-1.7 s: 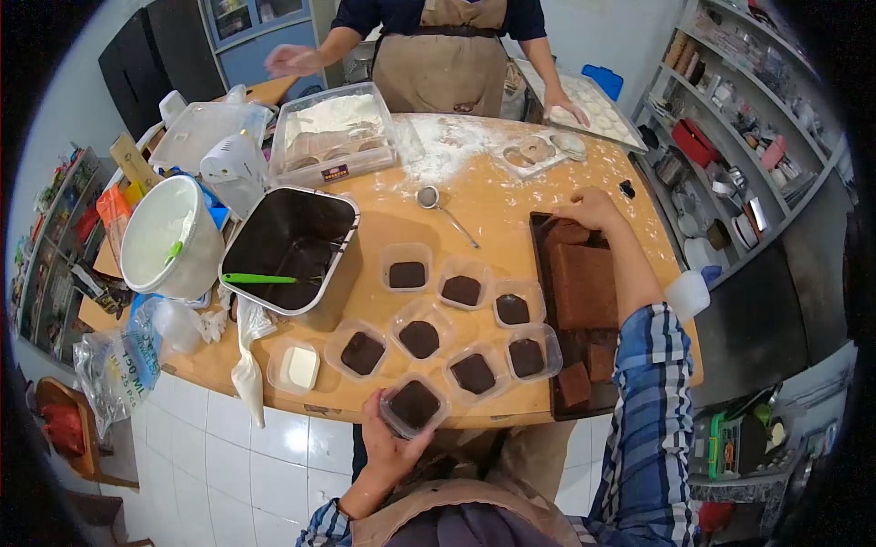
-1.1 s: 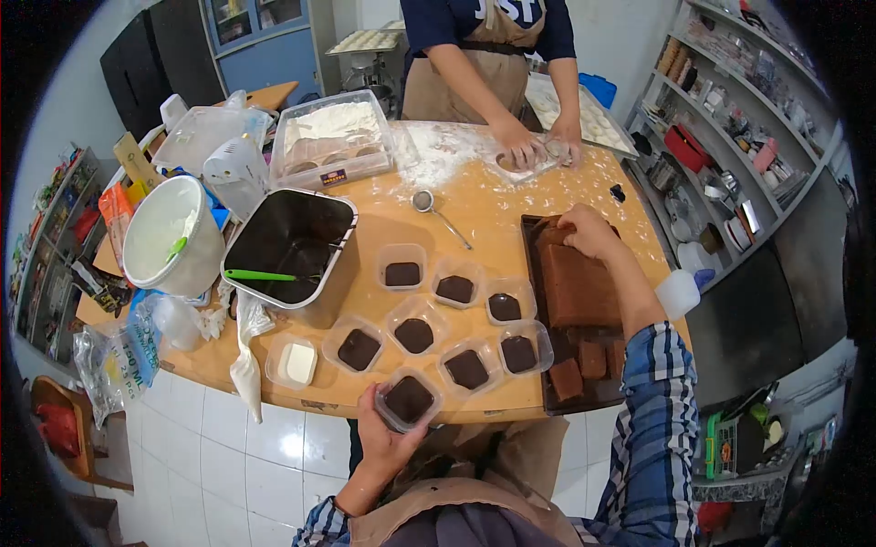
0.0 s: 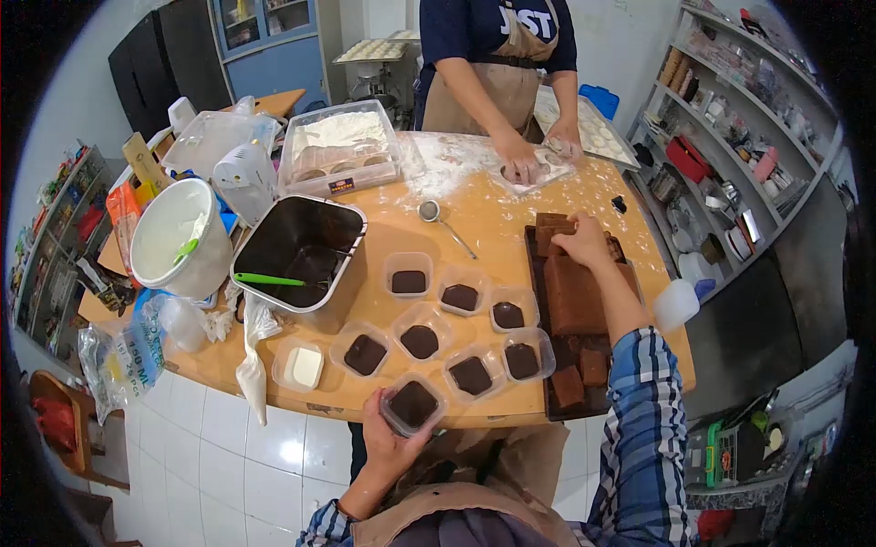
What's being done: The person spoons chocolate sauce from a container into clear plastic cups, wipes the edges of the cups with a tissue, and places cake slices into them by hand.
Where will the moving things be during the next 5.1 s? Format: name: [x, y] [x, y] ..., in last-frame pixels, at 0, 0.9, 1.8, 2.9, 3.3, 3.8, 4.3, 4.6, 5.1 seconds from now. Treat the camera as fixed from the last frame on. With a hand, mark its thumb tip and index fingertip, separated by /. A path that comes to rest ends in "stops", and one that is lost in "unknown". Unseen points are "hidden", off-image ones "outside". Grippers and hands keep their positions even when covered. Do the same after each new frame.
chocolate cake slice: hidden [565, 245] [589, 268] [413, 402] stops
left hand: [430, 424]/[384, 392] [428, 426]/[383, 391] [429, 426]/[382, 390] [432, 438]/[374, 391] [431, 432]/[380, 391] [426, 423]/[381, 380] [422, 423]/[402, 386] stops
right hand: [557, 238]/[574, 220] [569, 247]/[569, 237] [599, 253]/[597, 253] [421, 386]/[418, 371] [416, 390]/[415, 373] [417, 390]/[416, 373] [423, 389]/[415, 375] [432, 389]/[413, 377] [432, 391]/[419, 381]

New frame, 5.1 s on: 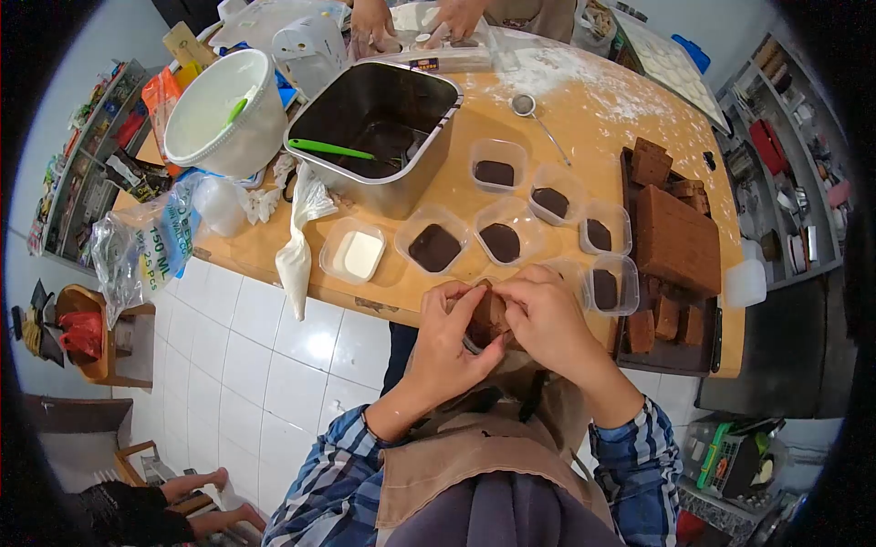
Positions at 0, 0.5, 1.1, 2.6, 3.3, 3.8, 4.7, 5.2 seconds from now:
clear plastic cup with chocolate sauce: [487, 320] [490, 318] [494, 314] [496, 313] [495, 316] [491, 332] [537, 324] [529, 334]
chocolate cake slice: [489, 316] [490, 314] [493, 314] [493, 315] [492, 316] [490, 329] [544, 322] [539, 324]
left hand: [499, 340]/[483, 291] [498, 338]/[483, 291] [500, 338]/[482, 290] [501, 343]/[485, 289] [502, 343]/[482, 285] [498, 361]/[464, 290] [502, 297]/[556, 299] [483, 288]/[559, 293]
right hand: [515, 304]/[501, 289] [514, 304]/[508, 297] [539, 320]/[529, 309] [543, 344]/[537, 321] [534, 348]/[522, 325] [537, 344]/[539, 316] [552, 370]/[568, 325] [536, 385]/[543, 352]

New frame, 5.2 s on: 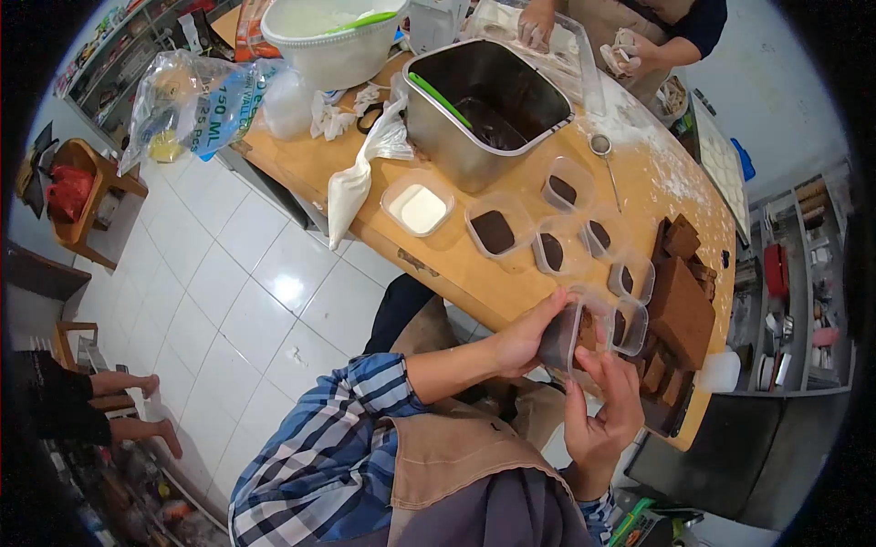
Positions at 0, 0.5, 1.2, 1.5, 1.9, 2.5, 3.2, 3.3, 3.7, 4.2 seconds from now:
clear plastic cup with chocolate sauce: [574, 336] [574, 340] [570, 347] [571, 350] [572, 359] [565, 366] [568, 367] [567, 367] [568, 367] [572, 358]
chocolate cake slice: [584, 331] [583, 339] [578, 349] [576, 354] [571, 362] [563, 368] [566, 367] [566, 367] [568, 367] [574, 360]
left hand: [554, 282]/[604, 312] [564, 288]/[594, 320] [567, 294]/[589, 325] [561, 294]/[594, 327] [553, 304]/[595, 333] [549, 322]/[594, 343] [557, 307]/[593, 353] [557, 308]/[592, 355] [560, 307]/[593, 354] [560, 296]/[598, 358]
right hand: [573, 382]/[604, 350] [567, 378]/[579, 361] [557, 384]/[572, 364] [575, 401]/[605, 365] [576, 403]/[595, 357] [574, 400]/[588, 353] [565, 393]/[585, 361] [563, 393]/[581, 363] [558, 382]/[577, 362] [597, 383]/[597, 369]

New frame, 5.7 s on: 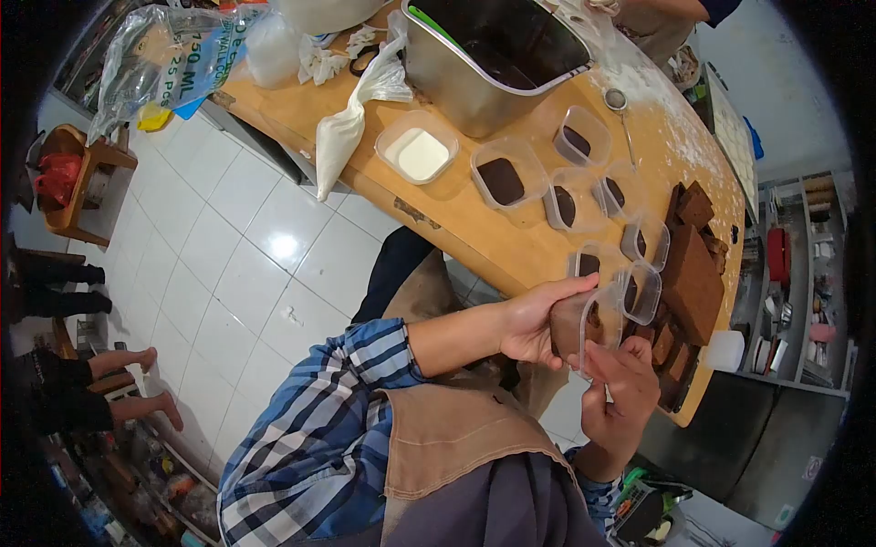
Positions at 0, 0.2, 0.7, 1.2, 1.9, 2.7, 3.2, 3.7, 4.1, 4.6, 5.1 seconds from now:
clear plastic cup with chocolate sauce: [584, 330] [585, 328] [587, 324] [569, 330] [577, 343] [556, 323] [553, 323] [543, 320] [405, 260] [355, 252] [362, 247]
chocolate cake slice: [586, 327] [587, 325] [588, 322] [565, 325] [575, 335] [553, 316] [549, 315] [539, 314] [405, 260] [355, 252] [359, 249]
left hand: [584, 268]/[609, 330] [588, 269]/[609, 333] [584, 264]/[611, 329] [537, 257]/[600, 304] [545, 274]/[594, 294] [516, 232]/[589, 297] [508, 228]/[586, 290] [499, 230]/[574, 293] [355, 210]/[440, 228] [306, 214]/[381, 216] [310, 211]/[382, 212]
right hand: [600, 379]/[593, 346] [599, 380]/[592, 344] [600, 376]/[598, 338] [621, 363]/[648, 339] [601, 349]/[621, 324] [594, 362]/[595, 337] [582, 361]/[584, 339] [597, 357]/[605, 332] [545, 215]/[547, 214] [431, 163]/[462, 144] [455, 166]/[464, 146]

